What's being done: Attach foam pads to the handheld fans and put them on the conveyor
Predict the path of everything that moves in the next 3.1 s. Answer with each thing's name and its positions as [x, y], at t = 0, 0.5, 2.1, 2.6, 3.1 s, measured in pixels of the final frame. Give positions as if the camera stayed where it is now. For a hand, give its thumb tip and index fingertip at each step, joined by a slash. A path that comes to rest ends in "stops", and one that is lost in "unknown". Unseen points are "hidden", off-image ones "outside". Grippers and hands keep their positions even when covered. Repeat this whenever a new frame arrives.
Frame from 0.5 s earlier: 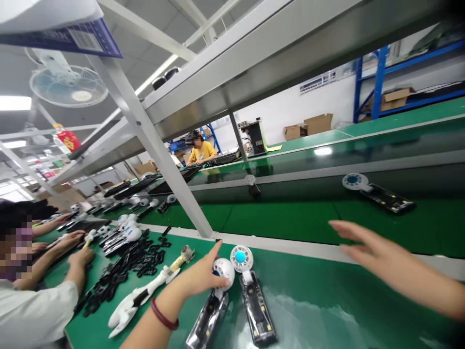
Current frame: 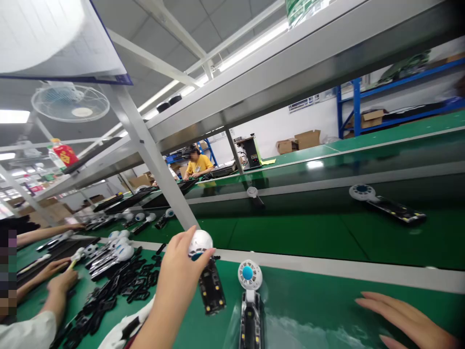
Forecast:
white handheld fan with open black handle: [206, 270] [218, 293] [338, 269] [407, 348] [401, 342]
left hand: [207, 245]/[195, 228] [222, 264]/[209, 242] [321, 243]/[333, 249] [381, 299]/[361, 286] [373, 296]/[346, 287]
right hand: [379, 329]/[357, 304] [278, 318]/[263, 290] outside/[406, 323] unknown

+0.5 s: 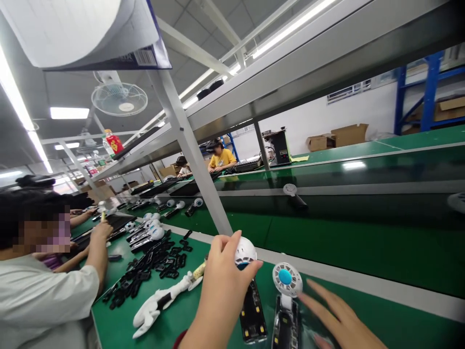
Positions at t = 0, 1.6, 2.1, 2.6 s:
white handheld fan with open black handle: [249, 287] [415, 294] outside outside
left hand: [254, 259]/[239, 234] [388, 257]/[407, 268] outside/[438, 320] outside/[410, 316]
right hand: [313, 328]/[295, 294] outside unknown

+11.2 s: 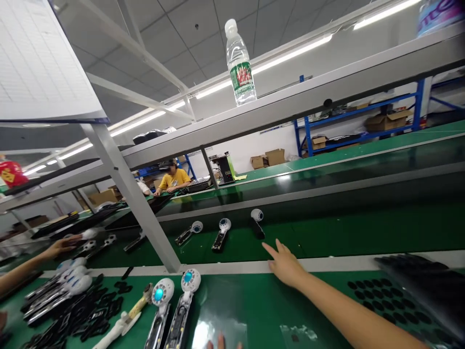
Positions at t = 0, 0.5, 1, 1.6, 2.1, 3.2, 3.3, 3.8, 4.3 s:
white handheld fan with open black handle: [257, 223] [261, 219] [294, 267] [306, 300] [312, 302] [308, 295] [308, 295] [314, 301] [313, 302]
right hand: [271, 261]/[266, 245] [260, 228]/[259, 221] [318, 317]/[299, 304] outside outside [320, 304]/[318, 305] [322, 306]/[318, 305] [320, 315]/[312, 301] [316, 311]/[310, 299]

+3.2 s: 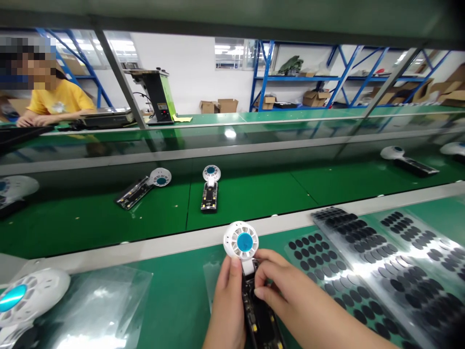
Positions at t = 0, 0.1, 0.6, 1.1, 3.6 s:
white handheld fan with open black handle: [250, 283] [250, 282] [254, 283] [253, 286] [289, 198]
white handheld fan with open black handle: [211, 188] [211, 188] [211, 188] [211, 188] [221, 173]
left hand: [235, 253]/[246, 249] [236, 253]/[246, 250] [235, 256]/[248, 252] [235, 257]/[251, 255] [218, 179]/[214, 177]
right hand: [261, 287]/[260, 294] [262, 288]/[260, 293] [259, 300]/[249, 277] [256, 300]/[249, 278] [286, 198]/[268, 194]

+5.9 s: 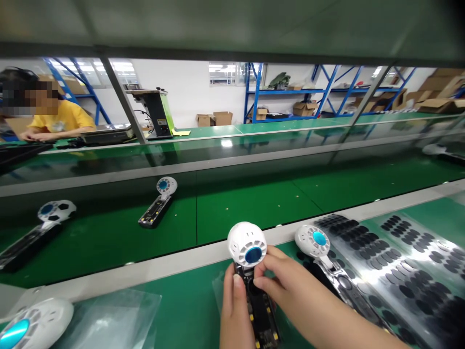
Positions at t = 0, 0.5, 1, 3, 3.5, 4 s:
white handheld fan with open black handle: [254, 282] [252, 280] [251, 279] [240, 276] [251, 278] [254, 282]
left hand: [236, 273]/[238, 263] [233, 272]/[236, 265] [230, 272]/[236, 265] [230, 264]/[241, 264] [235, 268]/[236, 251] [235, 265]/[236, 253]
right hand: [260, 277]/[263, 289] [259, 279]/[260, 289] [258, 280]/[257, 281] unknown

